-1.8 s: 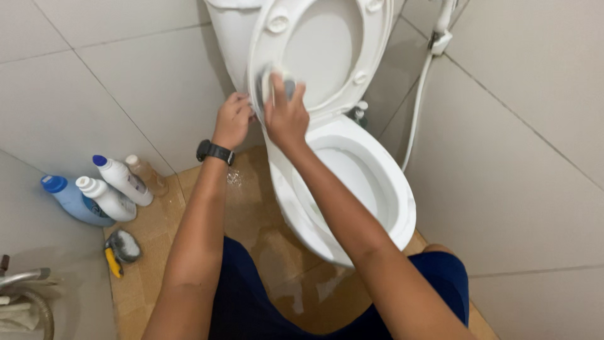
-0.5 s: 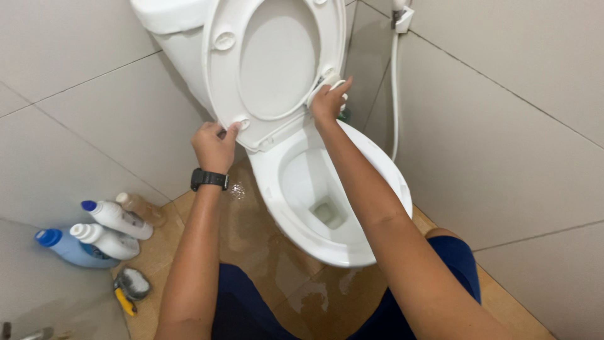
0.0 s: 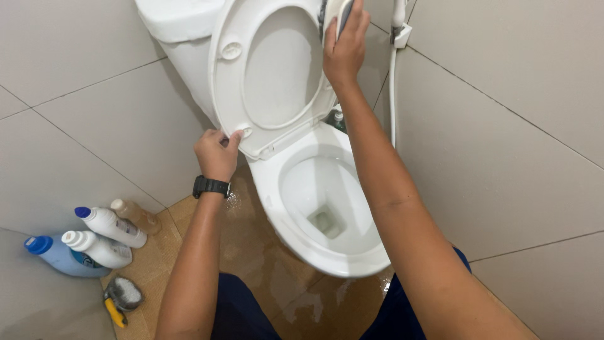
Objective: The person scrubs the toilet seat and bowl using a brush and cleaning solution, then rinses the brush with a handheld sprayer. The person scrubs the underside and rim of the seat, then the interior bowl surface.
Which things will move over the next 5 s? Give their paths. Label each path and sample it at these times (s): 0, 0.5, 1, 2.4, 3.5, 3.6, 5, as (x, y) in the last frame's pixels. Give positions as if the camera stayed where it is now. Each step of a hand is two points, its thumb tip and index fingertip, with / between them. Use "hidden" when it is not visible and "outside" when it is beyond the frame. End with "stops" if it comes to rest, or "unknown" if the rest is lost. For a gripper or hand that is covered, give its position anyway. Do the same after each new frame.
white scrub brush with grey pad: (334, 17) (334, 23) (339, 40) (316, 115) (271, 123) (261, 72) outside
left hand: (241, 131)/(232, 131) (242, 137)/(231, 138) (238, 134)/(229, 134) (241, 133)/(232, 135) (233, 135)/(222, 136) (222, 134)/(219, 130) (205, 109)/(209, 105)
right hand: (338, 22)/outside (335, 30)/outside (334, 52)/(351, 21) (314, 117)/(337, 111) (276, 116)/(297, 99) (265, 82)/(287, 56) (287, 5)/outside

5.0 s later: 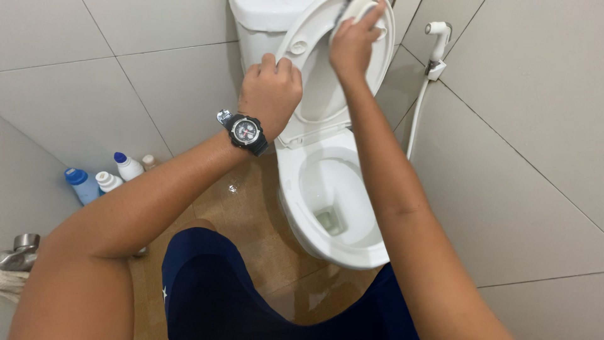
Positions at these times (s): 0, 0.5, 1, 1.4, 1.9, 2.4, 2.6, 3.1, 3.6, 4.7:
white scrub brush with grey pad: (356, 14) (306, 50) (293, 126) (301, 47) (379, 18) (346, 11) (351, 15) (369, 100) (376, 75) (307, 139)
left hand: (275, 86)/(280, 83) (289, 84)/(285, 85) (272, 107)/(267, 104) (276, 110)/(269, 95) (278, 114)/(271, 110) (277, 114)/(271, 112) (278, 113)/(270, 113) (278, 115)/(270, 115) (278, 116)/(270, 120) (278, 115)/(272, 111)
right hand: (350, 22)/(385, 4) (298, 68)/(318, 32) (291, 137)/(302, 110) (298, 53)/(324, 31) (375, 22)/(407, 12) (342, 26)/(375, 6) (345, 25)/(377, 3) (371, 95)/(392, 83) (377, 77)/(398, 66) (306, 149)/(316, 128)

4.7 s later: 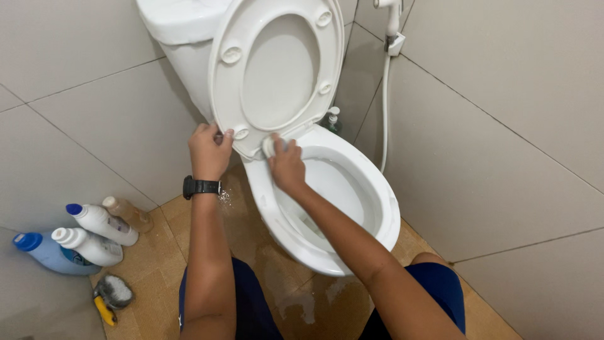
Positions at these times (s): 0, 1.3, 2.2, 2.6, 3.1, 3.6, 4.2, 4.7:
white scrub brush with grey pad: (273, 146) (286, 140) (312, 121) (302, 129) (272, 147) (296, 128) (308, 123) (347, 83)
right hand: (273, 158)/(280, 133) (291, 130)/(307, 121) (305, 126)/(318, 123) (297, 129)/(310, 126) (282, 133)/(297, 126) (303, 121)/(318, 114) (307, 117)/(328, 111) (348, 79)/(381, 68)

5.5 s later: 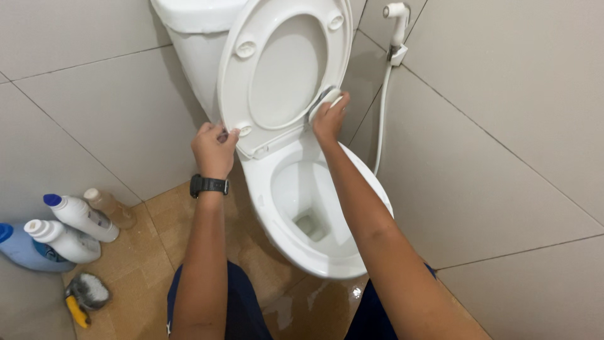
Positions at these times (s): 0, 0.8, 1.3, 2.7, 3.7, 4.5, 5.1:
white scrub brush with grey pad: (326, 102) (337, 76) (283, 13) (332, 23) (294, 132) (247, 131) (246, 124)
left hand: (237, 131)/(228, 124) (237, 131)/(229, 124) (237, 131)/(225, 121) (236, 132)/(227, 123) (237, 129)/(227, 124) (232, 126)/(229, 129) (263, 145)/(258, 145)
right hand: (333, 100)/(348, 90) (341, 74)/(359, 59) (281, 24)/outside (334, 36)/(357, 8) (295, 130)/(313, 121) (243, 145)/(260, 122) (229, 149)/(230, 135)

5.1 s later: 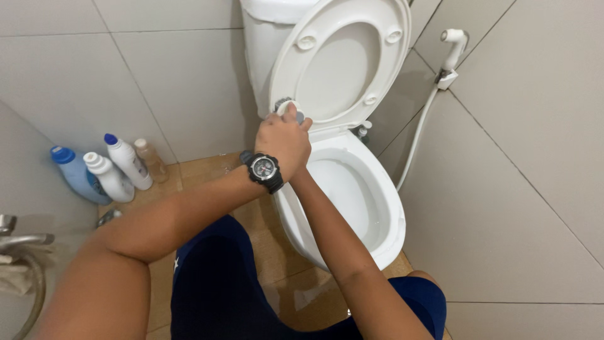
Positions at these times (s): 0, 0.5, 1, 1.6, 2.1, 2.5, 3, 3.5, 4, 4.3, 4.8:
white scrub brush with grey pad: (288, 110) (304, 128) (316, 143) (317, 133) (310, 158) (355, 212) outside outside outside outside outside
left hand: (300, 131)/(294, 130) (293, 145)/(288, 139) (307, 146)/(293, 136) (284, 105)/(269, 100) (265, 99)/(258, 96) (222, 119)/(225, 119) (156, 117)/(174, 114) outside outside outside outside
right hand: (267, 129)/(272, 116) (278, 151)/(289, 144) (296, 155)/(307, 140) (321, 129)/(348, 127) (310, 151)/(315, 143) (374, 202)/(354, 197) outside outside outside outside outside

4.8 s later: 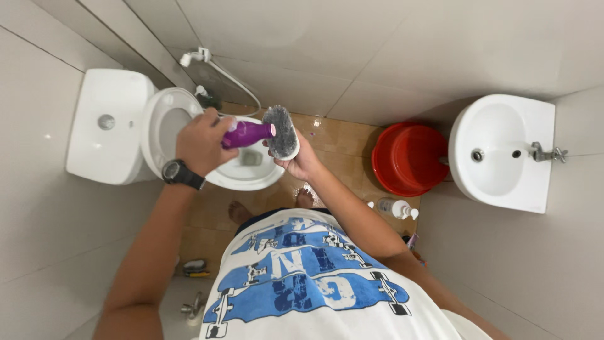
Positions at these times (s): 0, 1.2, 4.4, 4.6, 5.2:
white scrub brush with grey pad: (281, 132) (296, 119) (238, 123) (279, 127) (285, 180)
purple cleaner bottle: (244, 134) (204, 119) hidden hidden hidden
left hand: (234, 148)/(232, 122) (215, 135)/(195, 119) unknown
right hand: (291, 124)/(270, 129) (299, 117)/(284, 124) (247, 129)/(236, 117) (281, 136)/(274, 123) (291, 176)/(282, 171)

